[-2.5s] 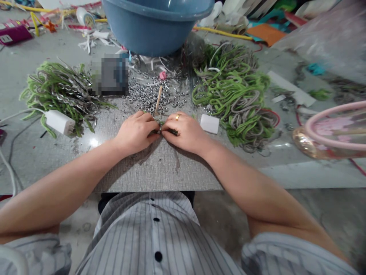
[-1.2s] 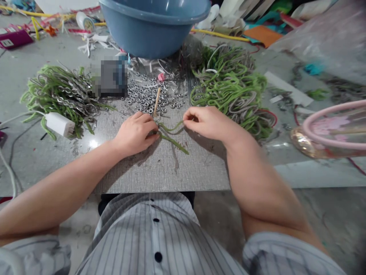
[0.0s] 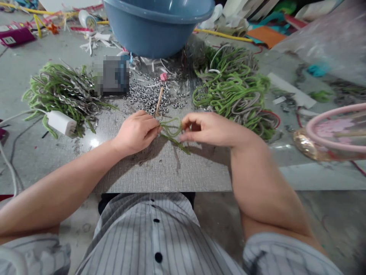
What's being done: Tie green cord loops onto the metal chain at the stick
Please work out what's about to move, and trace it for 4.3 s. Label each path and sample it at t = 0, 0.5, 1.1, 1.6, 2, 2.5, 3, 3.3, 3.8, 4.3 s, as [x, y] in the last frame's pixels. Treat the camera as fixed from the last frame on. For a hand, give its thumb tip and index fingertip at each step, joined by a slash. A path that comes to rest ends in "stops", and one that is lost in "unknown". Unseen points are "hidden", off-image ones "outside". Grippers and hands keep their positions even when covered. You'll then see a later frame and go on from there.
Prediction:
green cord with metal chain link: [168, 130] [168, 132] [167, 125] [162, 128] [162, 126] [161, 128] stops
left hand: [160, 127]/[152, 136] [158, 123]/[150, 134] [158, 121]/[149, 134] [162, 129]/[153, 137] [160, 130]/[153, 137] [152, 134]/[152, 136] stops
right hand: [176, 140]/[182, 133] [184, 135]/[185, 135] [191, 111]/[183, 103] [166, 130]/[156, 127] [165, 132]/[160, 134] [165, 135]/[164, 138] [166, 134]/[165, 138] [164, 134]/[163, 137] [163, 134]/[162, 137] [164, 134]/[162, 134]

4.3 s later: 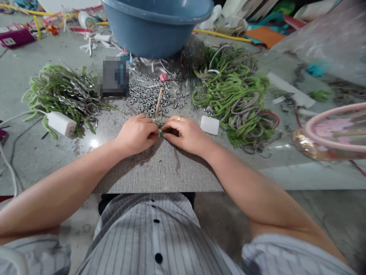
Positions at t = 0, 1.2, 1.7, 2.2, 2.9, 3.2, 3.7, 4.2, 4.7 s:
grey cord: [176, 154] [175, 155] [174, 153] [173, 146] [173, 146] [173, 146] [173, 146] [175, 154] [177, 153]
left hand: [153, 135]/[153, 137] [154, 134]/[152, 137] [141, 133]/[143, 135] [136, 132]/[136, 138] [130, 132]/[130, 138] [121, 130]/[118, 135] [115, 124]/[117, 127] [150, 132]/[153, 131] [158, 135]/[157, 130]
right hand: [164, 134]/[162, 134] [160, 136]/[157, 133] [161, 136]/[158, 133] [177, 128]/[171, 122] [184, 127]/[184, 131] [188, 126]/[186, 131] [185, 123]/[181, 125] [159, 135]/[156, 132] [164, 134]/[161, 131]

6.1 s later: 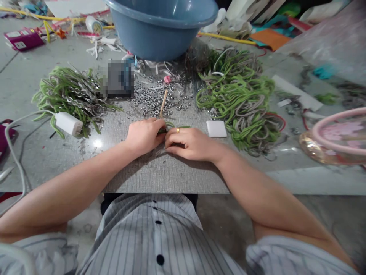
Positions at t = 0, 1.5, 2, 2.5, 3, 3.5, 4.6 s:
grey cord: [160, 152] hidden hidden [172, 152] [175, 157] [175, 155] [174, 160]
left hand: [163, 133]/[161, 130] [162, 132]/[161, 131] [163, 132]/[162, 131] [163, 134]/[162, 131] [173, 139]/[162, 129] [174, 140]/[161, 128] [158, 123]/[158, 128]
right hand: [167, 149]/[167, 152] [167, 134]/[169, 137] [169, 132]/[168, 130] [170, 146]/[166, 116] [170, 151]/[165, 116] [173, 126]/[166, 125] [163, 140]/[155, 140]

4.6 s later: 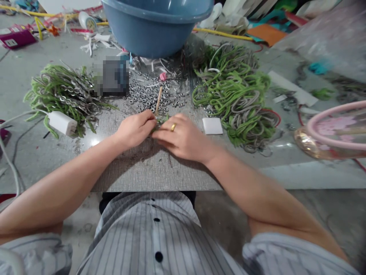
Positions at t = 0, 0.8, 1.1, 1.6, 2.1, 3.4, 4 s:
grey cord: [170, 158] [169, 148] [168, 148] [170, 153] [170, 153] [171, 156] [171, 156]
left hand: [154, 121]/[154, 126] [158, 126]/[156, 127] [155, 125]/[154, 127] [154, 130]/[155, 131] [154, 131]/[157, 130] [154, 132]/[155, 134] [154, 135]/[154, 133]
right hand: [158, 138]/[150, 138] [166, 120]/[166, 121] [167, 120]/[168, 118] [160, 135]/[160, 132] [160, 137]/[161, 132] [160, 137]/[160, 138] [160, 141]/[160, 142]

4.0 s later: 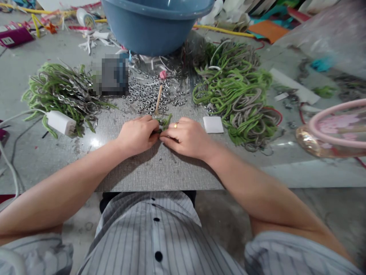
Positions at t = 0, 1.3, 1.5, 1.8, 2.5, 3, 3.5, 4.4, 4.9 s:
grey cord: [171, 155] [169, 150] [166, 142] [164, 136] [162, 136] [165, 138] [166, 141] [171, 144] [168, 138]
left hand: [154, 134]/[154, 132] [161, 142]/[148, 117] [158, 143]/[142, 116] [150, 141]/[133, 114] [149, 124]/[149, 125] [141, 131]/[146, 129] [152, 132]/[148, 129] [153, 133]/[147, 136] [143, 129]/[151, 126]
right hand: [160, 140]/[161, 141] [161, 138]/[168, 116] [162, 139]/[173, 114] [175, 133]/[184, 116] [166, 123]/[162, 124] [172, 124]/[168, 127] [164, 130]/[165, 127] [163, 133]/[167, 135] [169, 129]/[160, 127]

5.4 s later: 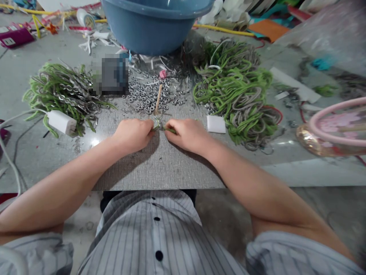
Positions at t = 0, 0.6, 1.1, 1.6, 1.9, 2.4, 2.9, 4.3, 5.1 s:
grey cord: [169, 141] [169, 140] [167, 133] [166, 133] [167, 135] [168, 133] [165, 129] hidden hidden
left hand: [151, 132]/[146, 133] [153, 132]/[146, 133] [141, 130]/[152, 127] [150, 133]/[145, 134] [148, 138]/[145, 139] [144, 130]/[151, 126] [145, 130]/[151, 127] [148, 130]/[156, 133] [148, 132]/[158, 134]
right hand: [166, 132]/[166, 133] [165, 132]/[168, 134] [171, 129]/[159, 126] [167, 132]/[167, 133] [168, 137]/[171, 140] [168, 128]/[160, 125] [171, 125]/[161, 125] [161, 130]/[158, 129] [161, 133]/[160, 132]

